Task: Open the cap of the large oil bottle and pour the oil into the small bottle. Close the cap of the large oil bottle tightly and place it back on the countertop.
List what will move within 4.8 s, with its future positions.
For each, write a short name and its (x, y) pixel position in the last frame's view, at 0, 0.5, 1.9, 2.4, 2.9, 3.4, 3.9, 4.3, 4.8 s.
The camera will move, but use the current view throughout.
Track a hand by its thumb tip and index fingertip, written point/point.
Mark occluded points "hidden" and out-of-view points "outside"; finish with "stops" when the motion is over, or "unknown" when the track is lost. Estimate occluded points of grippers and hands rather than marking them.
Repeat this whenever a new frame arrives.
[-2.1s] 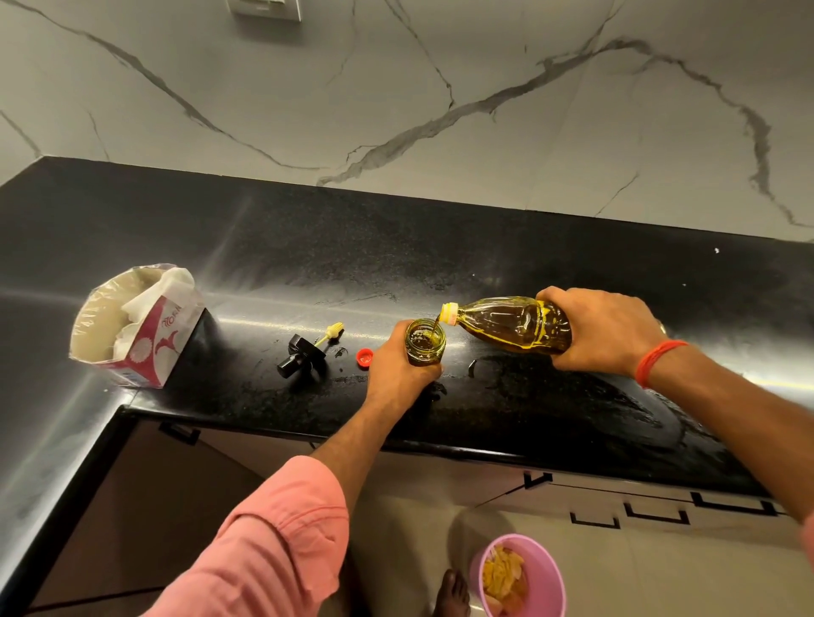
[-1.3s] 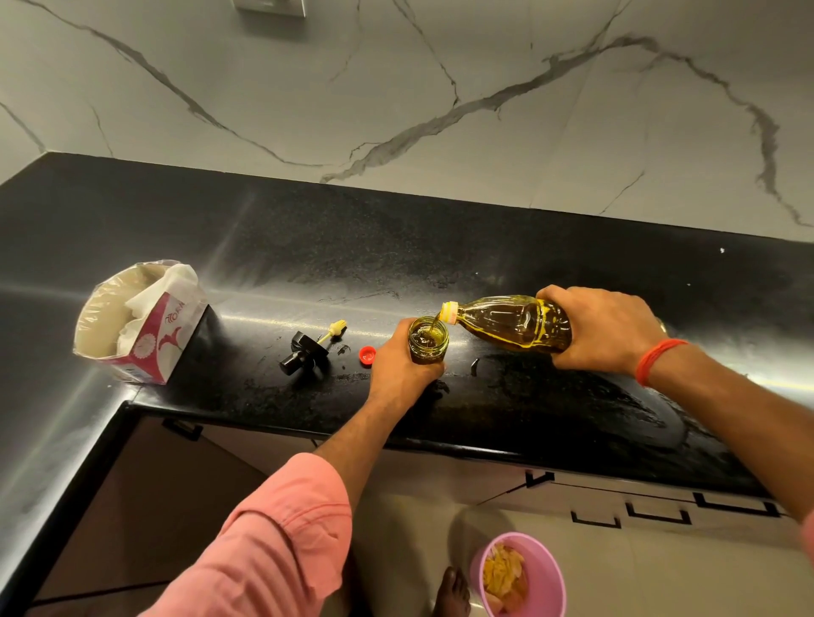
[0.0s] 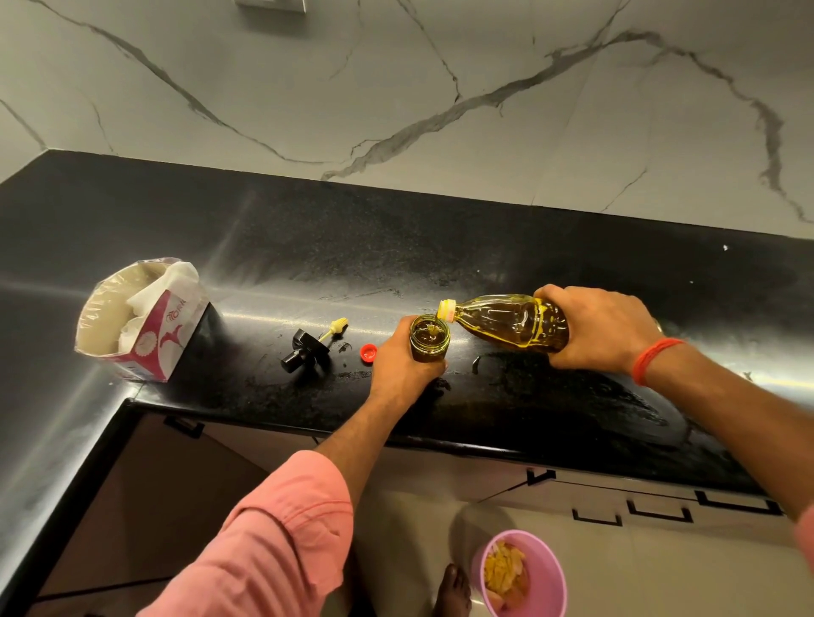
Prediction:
large plastic oil bottle: (535, 322) (522, 324) (559, 321) (559, 332) stops
red bottle cap: (369, 354) (369, 354) (369, 354) (369, 354) (369, 354) (369, 354) (373, 351) (366, 300) (532, 235)
left hand: (446, 367)/(431, 327) (446, 367)/(429, 326) (448, 366)/(427, 326) (448, 367)/(426, 327) (445, 378)/(418, 322) (373, 351)/(380, 327) (372, 345)/(378, 334) (374, 304)/(376, 290) (535, 252)/(530, 227)
right hand: (539, 358)/(532, 299) (526, 361)/(524, 302) (517, 334)/(566, 301) (516, 351)/(562, 318) (517, 350)/(563, 319) (517, 351)/(562, 320) (518, 350)/(562, 320) (516, 351)/(563, 318) (519, 352)/(572, 315)

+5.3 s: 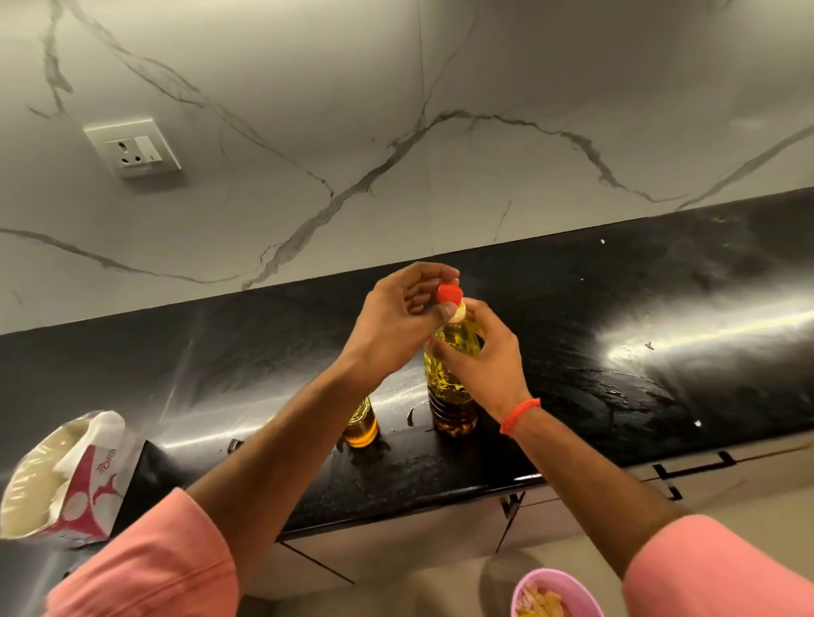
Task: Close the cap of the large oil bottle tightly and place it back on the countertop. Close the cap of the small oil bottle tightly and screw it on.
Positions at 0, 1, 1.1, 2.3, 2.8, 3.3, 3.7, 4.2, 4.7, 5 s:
black dispenser cap with brush: (235, 447) (235, 447) (235, 447) (235, 447) (235, 447) (235, 447) (235, 447) (239, 454) (240, 449) (244, 427)
left hand: (452, 308)/(453, 273) (467, 297)/(452, 283) (462, 297)/(458, 284) (476, 292)/(446, 294) (474, 294)/(443, 299) (335, 322)/(339, 306) (233, 443)/(220, 424) (270, 452)/(219, 434) (266, 450)/(239, 435) (274, 442)/(253, 410)
right hand: (426, 342)/(444, 305) (432, 342)/(439, 315) (430, 339)/(440, 315) (431, 338)/(438, 316) (426, 338)/(436, 316) (427, 339)/(438, 316) (446, 358)/(491, 316) (335, 441)/(368, 376) stops

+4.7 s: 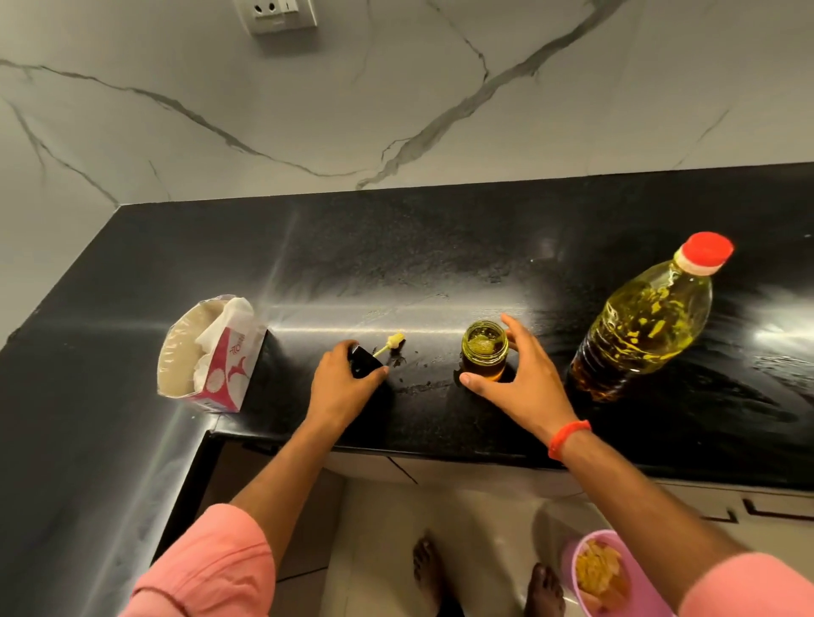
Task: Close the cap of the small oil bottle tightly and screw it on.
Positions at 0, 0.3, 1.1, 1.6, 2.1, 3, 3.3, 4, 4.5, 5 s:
black dispenser cap with brush: (364, 363) (375, 344) (467, 312) (499, 335) (501, 338) (503, 342) (493, 336) (496, 332) (499, 335) (497, 344)
left hand: (386, 368)/(358, 345) (402, 364)/(379, 326) (459, 337)/(472, 294) (480, 348)/(489, 323) (476, 360)/(488, 320) (490, 339)/(499, 311) (479, 319)/(484, 312) (498, 356)/(503, 306) (498, 355)/(502, 321) (486, 349)/(514, 326)
right hand: (461, 378)/(502, 314) (464, 375)/(505, 310) (469, 365)/(485, 326) (471, 365)/(487, 333) (472, 366)/(488, 333) (472, 355)/(495, 306) (465, 347)/(490, 296) (459, 361)/(488, 302) (466, 370)/(483, 336) (466, 370)/(485, 333)

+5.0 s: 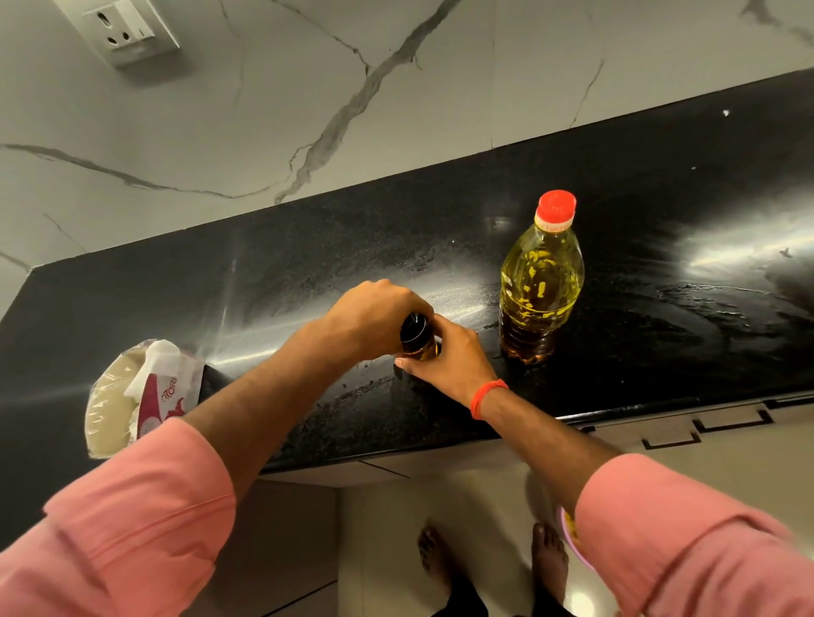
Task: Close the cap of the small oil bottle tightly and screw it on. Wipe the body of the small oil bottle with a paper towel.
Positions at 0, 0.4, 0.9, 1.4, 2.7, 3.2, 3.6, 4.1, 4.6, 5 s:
left hand: (407, 339)/(431, 310) (410, 357)/(421, 294) (420, 336)/(410, 290) (423, 342)/(400, 301) (409, 339)/(415, 316) (432, 324)/(394, 320) (431, 328)/(398, 318) (431, 329)/(407, 317) (427, 335)/(387, 264) (356, 363)/(335, 335)
right hand: (395, 363)/(409, 322) (395, 362)/(409, 325) (397, 362)/(409, 322) (396, 362)/(409, 324) (398, 363)/(411, 330) (397, 363)/(409, 327) (397, 363)/(410, 329) (398, 363)/(410, 330) (406, 380)/(407, 322) (398, 368)/(405, 316)

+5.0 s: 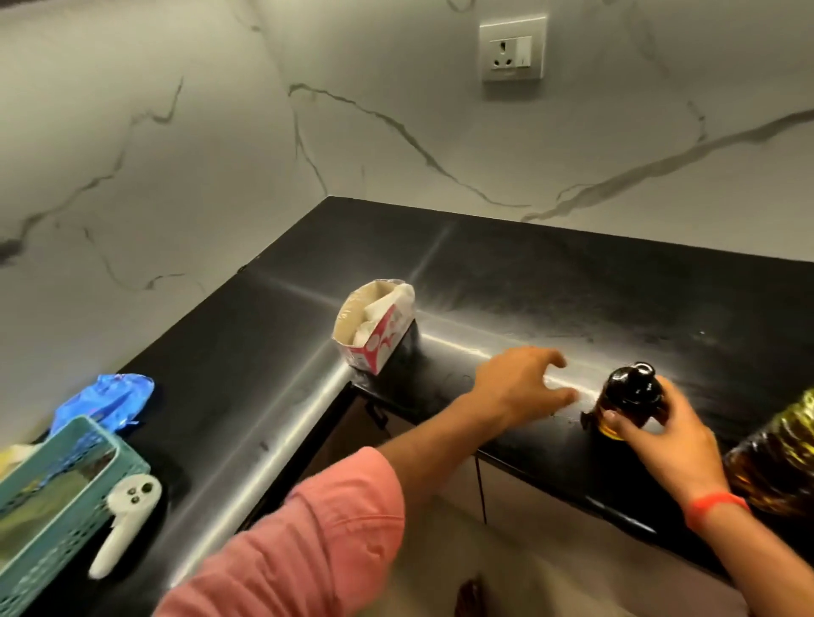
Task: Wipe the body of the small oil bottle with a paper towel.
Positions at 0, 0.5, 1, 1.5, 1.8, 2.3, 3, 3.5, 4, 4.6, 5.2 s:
small glass oil bottle: (621, 411) (622, 410) (622, 406) (622, 406) (622, 406) (622, 406) (623, 410) (623, 400) (636, 388) (672, 388) (672, 377)
black dispenser cap with brush: (632, 385) (634, 387) (634, 385) (634, 385) (634, 385) (634, 385) (634, 387) (635, 379) (638, 346) (674, 338) (671, 322)
white paper towel: (388, 304) (405, 299) (405, 298) (403, 276) (448, 276) (644, 457) (682, 465) (661, 432) (650, 403) (664, 373) (673, 385)
left hand: (578, 389)/(562, 354) (405, 309)/(401, 286) (399, 305)/(395, 292) (400, 274)/(395, 277) (453, 265)/(447, 260) (649, 425)/(660, 429) (651, 440)/(617, 371) (658, 432)/(645, 390) (676, 421)/(659, 372) (727, 431)/(729, 366) (745, 416)/(720, 342)
right hand: (603, 418)/(634, 376) (599, 424)/(653, 373) (601, 439)/(664, 382) (598, 433)/(661, 377) (646, 413)/(716, 377) (657, 440)/(652, 410) (704, 484)/(695, 431) (687, 433)/(693, 428) (685, 392)/(678, 373) (698, 368)/(694, 353) (711, 375)/(702, 347)

